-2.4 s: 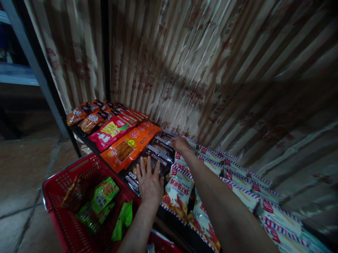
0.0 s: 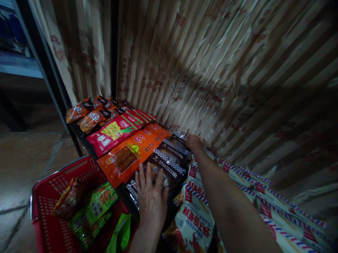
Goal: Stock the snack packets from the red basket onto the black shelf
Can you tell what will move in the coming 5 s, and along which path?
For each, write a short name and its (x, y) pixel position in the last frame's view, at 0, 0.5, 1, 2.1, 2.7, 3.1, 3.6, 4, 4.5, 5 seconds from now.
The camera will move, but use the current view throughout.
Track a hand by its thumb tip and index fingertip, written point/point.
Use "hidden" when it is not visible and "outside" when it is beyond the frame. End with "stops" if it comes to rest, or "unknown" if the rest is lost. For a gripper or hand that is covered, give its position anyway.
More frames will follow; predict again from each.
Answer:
left hand: (164, 185)/(162, 170) (163, 185)/(161, 170) (166, 188)/(156, 166) (162, 202)/(159, 176) (184, 209)/(180, 190) (188, 215)/(183, 194) (188, 212)/(181, 190) (199, 224)/(183, 190) (212, 238)/(196, 193) (204, 233)/(204, 200)
right hand: (187, 139)/(186, 140) (191, 139)/(189, 138) (193, 134)/(190, 134) unknown

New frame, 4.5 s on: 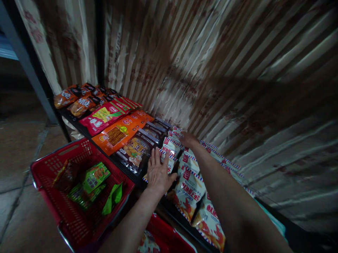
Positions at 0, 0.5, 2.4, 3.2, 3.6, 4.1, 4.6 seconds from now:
left hand: (174, 174)/(167, 152) (170, 173)/(171, 156) (170, 166)/(171, 158) stops

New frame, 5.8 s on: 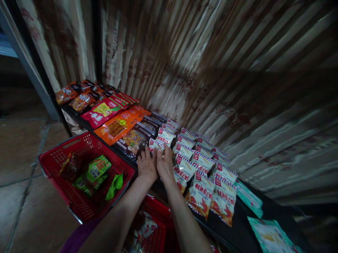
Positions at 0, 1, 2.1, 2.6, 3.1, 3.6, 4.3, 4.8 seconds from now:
left hand: (153, 161)/(155, 149) (156, 153)/(157, 142) (157, 157)/(157, 145) (174, 173)/(177, 162) (178, 180)/(177, 165) (175, 176)/(174, 162) (176, 178)/(174, 161) (176, 177)/(173, 159)
right hand: (161, 149)/(164, 143) (162, 144)/(170, 140) (157, 159)/(161, 149) (184, 183)/(192, 172) (186, 181)/(191, 173) (188, 173)/(194, 169) (190, 157)/(195, 155) (189, 153)/(192, 150)

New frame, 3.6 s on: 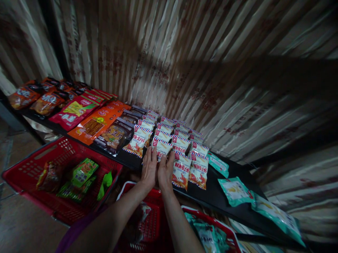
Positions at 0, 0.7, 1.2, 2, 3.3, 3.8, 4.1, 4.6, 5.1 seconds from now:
left hand: (156, 160)/(155, 148) (157, 161)/(154, 147) (157, 161)/(153, 146) (156, 159)/(153, 143) (155, 160)/(152, 144) (160, 161)/(162, 147) (178, 183)/(182, 166) (175, 181)/(178, 167) (173, 173)/(177, 162)
right hand: (165, 154)/(172, 150) (168, 141)/(172, 138) (167, 137)/(170, 135) unknown

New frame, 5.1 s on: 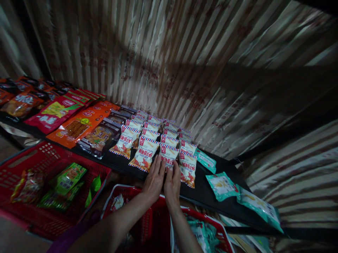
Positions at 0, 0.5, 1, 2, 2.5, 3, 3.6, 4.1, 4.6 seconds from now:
white snack packet with striped edges: hidden hidden hidden hidden hidden (141, 248) (149, 252) outside (155, 247)
right hand: (171, 166)/(174, 160) (174, 161)/(179, 156) (174, 163)/(179, 156) unknown

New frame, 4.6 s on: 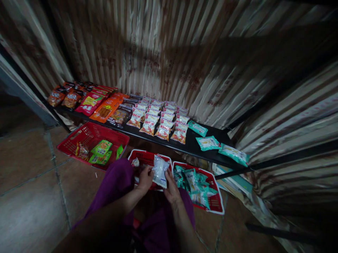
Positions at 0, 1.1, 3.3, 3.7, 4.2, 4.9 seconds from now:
white snack packet with striped edges: (160, 171) (163, 168) (173, 168) (174, 170) (175, 171) (170, 168)
left hand: (153, 171)/(154, 169) (159, 151)/(157, 154) (171, 149)/(167, 153) (172, 150)/(167, 153) (173, 154)/(168, 154) (167, 152)/(164, 155)
right hand: (166, 172)/(166, 167) (167, 178)/(169, 171) (175, 182)/(173, 174) unknown

